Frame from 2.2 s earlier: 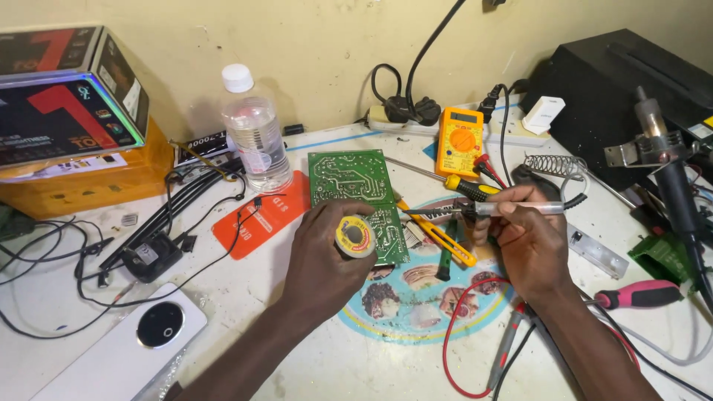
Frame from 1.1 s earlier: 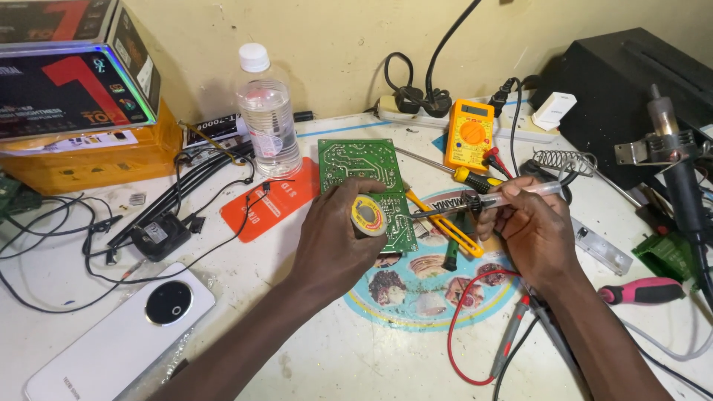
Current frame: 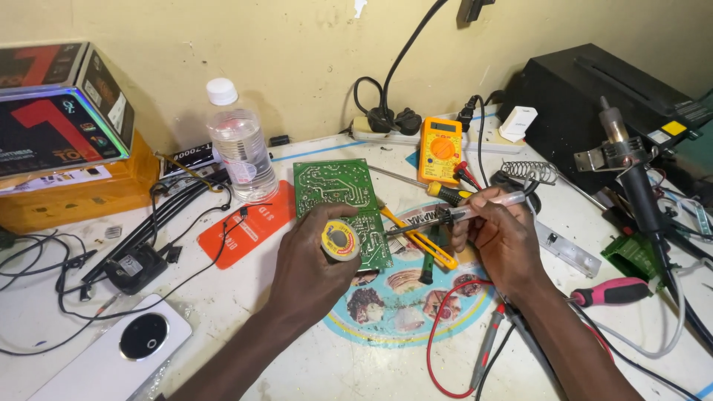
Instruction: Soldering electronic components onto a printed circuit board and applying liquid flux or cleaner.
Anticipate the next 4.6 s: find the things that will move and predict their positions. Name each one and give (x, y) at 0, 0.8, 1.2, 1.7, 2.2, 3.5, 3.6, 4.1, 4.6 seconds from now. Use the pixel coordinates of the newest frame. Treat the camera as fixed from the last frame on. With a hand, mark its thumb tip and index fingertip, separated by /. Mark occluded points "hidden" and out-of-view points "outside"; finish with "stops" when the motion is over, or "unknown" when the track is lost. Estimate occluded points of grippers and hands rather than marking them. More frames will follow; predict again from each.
solder wire spool with yellow label: (340, 239) (342, 241) (343, 241) (341, 241) (350, 252) (340, 254) stops
left hand: (350, 255)/(355, 208) (353, 255)/(356, 209) (352, 255)/(358, 208) (348, 255)/(356, 206) (368, 270)/(363, 226) (347, 258)/(359, 216) stops
right hand: (478, 199)/(465, 202) (474, 199)/(463, 201) (475, 202)/(461, 202) (474, 201)/(460, 202) (481, 200)/(483, 201) (465, 205)/(451, 207) stops

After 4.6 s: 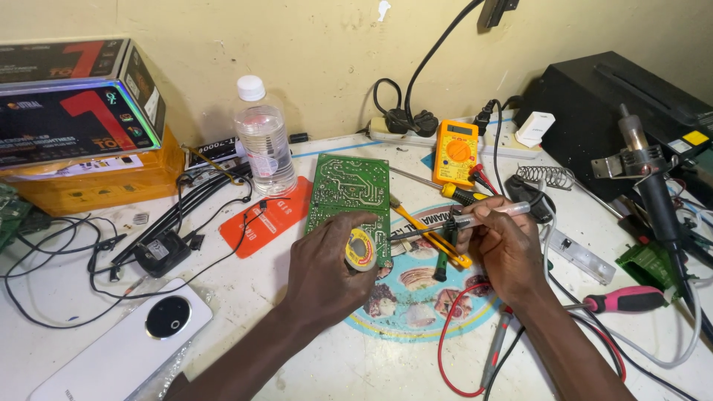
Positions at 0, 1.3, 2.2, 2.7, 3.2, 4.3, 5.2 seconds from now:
solder wire spool with yellow label: (360, 248) (348, 247) stops
left hand: (363, 255)/(377, 215) (362, 257)/(358, 214) stops

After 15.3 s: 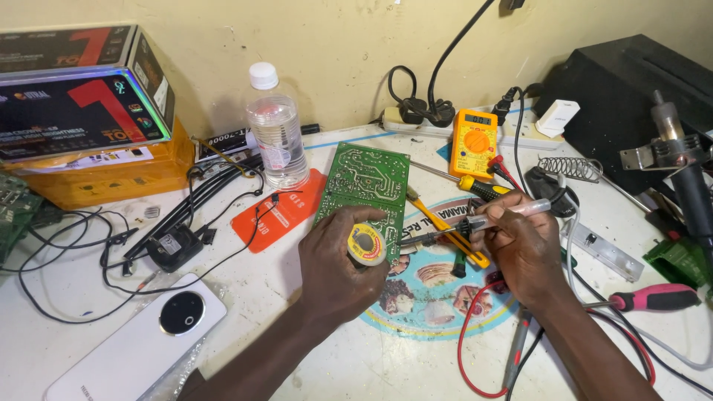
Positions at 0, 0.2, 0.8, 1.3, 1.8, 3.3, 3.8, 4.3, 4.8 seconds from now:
soldering iron with clear handle: (477, 223) (477, 223) (479, 223) (515, 218) (483, 224) stops
right hand: (494, 210)/(485, 211) (493, 210)/(486, 210) (494, 209)/(485, 211) (530, 204)/(533, 210) (500, 212)/(499, 215) (493, 211)/(486, 211) stops

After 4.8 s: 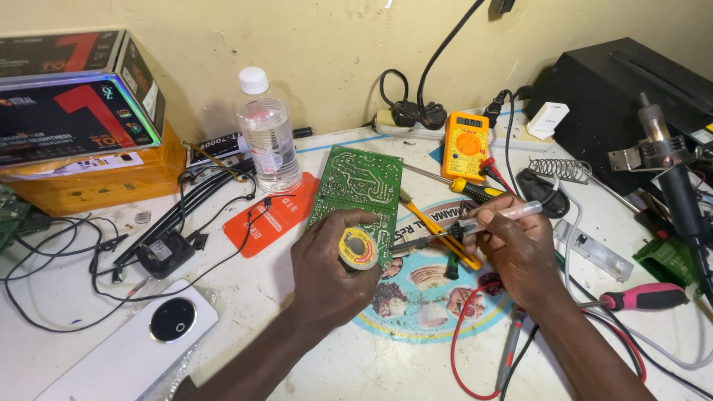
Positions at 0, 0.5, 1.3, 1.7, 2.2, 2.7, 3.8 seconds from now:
right hand: (483, 212)/(477, 214) (499, 208)/(491, 210) (484, 212)/(477, 214) (482, 213)/(476, 214) (484, 215)/(475, 215) (490, 212)/(483, 214) (483, 214)/(483, 221)

